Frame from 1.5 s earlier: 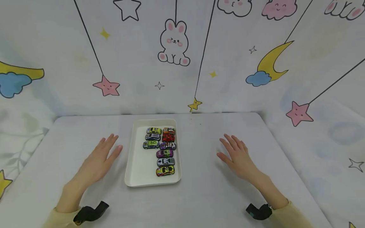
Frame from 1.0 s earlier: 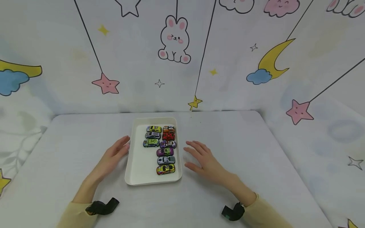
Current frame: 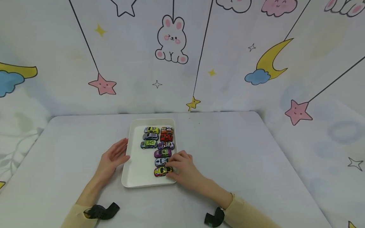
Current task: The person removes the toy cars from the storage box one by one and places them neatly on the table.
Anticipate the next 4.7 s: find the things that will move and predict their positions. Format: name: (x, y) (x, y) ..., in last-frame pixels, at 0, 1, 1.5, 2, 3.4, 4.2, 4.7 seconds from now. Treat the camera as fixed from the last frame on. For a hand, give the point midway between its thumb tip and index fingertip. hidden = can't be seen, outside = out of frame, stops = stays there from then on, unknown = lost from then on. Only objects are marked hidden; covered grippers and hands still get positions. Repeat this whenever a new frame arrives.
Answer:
yellow and red toy car: (163, 171) (173, 152) (191, 140) (193, 137) (194, 129) stops
right hand: (166, 172) (177, 155) (194, 143) (197, 137) (189, 138) (166, 165) (166, 167)

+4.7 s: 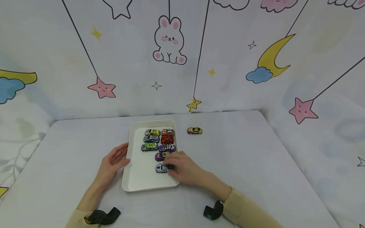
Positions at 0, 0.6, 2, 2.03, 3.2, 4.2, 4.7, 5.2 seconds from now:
pale blue and white toy car: (164, 168) (165, 170) (186, 141) (188, 140) (195, 138) stops
right hand: (166, 169) (166, 171) (190, 141) (191, 141) (199, 138) (200, 136) (201, 135) (186, 144)

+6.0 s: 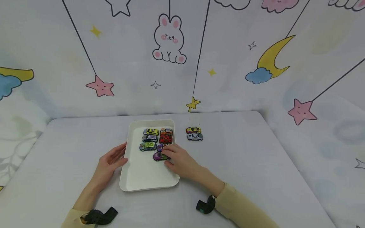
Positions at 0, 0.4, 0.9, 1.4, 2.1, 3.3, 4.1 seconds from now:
purple and green toy car: (162, 156) (162, 159) (162, 160) (161, 154) (178, 141) (196, 144) (196, 143)
right hand: (163, 159) (163, 160) (163, 162) (163, 156) (180, 143) (198, 144) (200, 142)

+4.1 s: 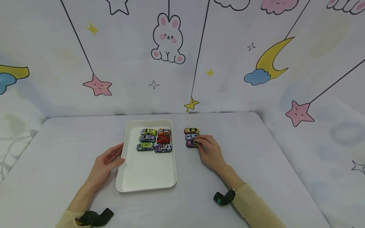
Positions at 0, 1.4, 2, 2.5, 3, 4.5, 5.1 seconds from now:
purple and white toy car: (163, 148) (163, 149) (163, 150) (161, 151) (169, 141) (208, 131) (208, 131)
right hand: (198, 143) (162, 151) (162, 151) (160, 151) (170, 142) (209, 130) (211, 130)

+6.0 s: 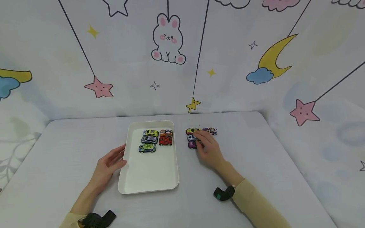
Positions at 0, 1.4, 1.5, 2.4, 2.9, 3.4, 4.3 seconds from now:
red toy truck: (165, 141) (165, 141) (165, 142) (166, 138) (173, 136) (193, 137) (209, 135)
right hand: (196, 138) (166, 142) (166, 142) (167, 139) (176, 137) (196, 137) (212, 135)

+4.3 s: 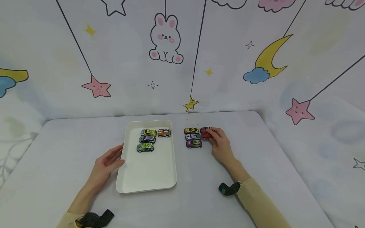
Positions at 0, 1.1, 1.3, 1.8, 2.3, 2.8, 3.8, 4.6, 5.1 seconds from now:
orange and white toy truck: (164, 133) (164, 133) (164, 133) (164, 133) (164, 133) (163, 133) (162, 134) (185, 141) (204, 144)
right hand: (210, 134) (209, 135) (209, 135) (185, 141) (164, 138) (162, 133) (161, 133) (186, 142) (205, 144)

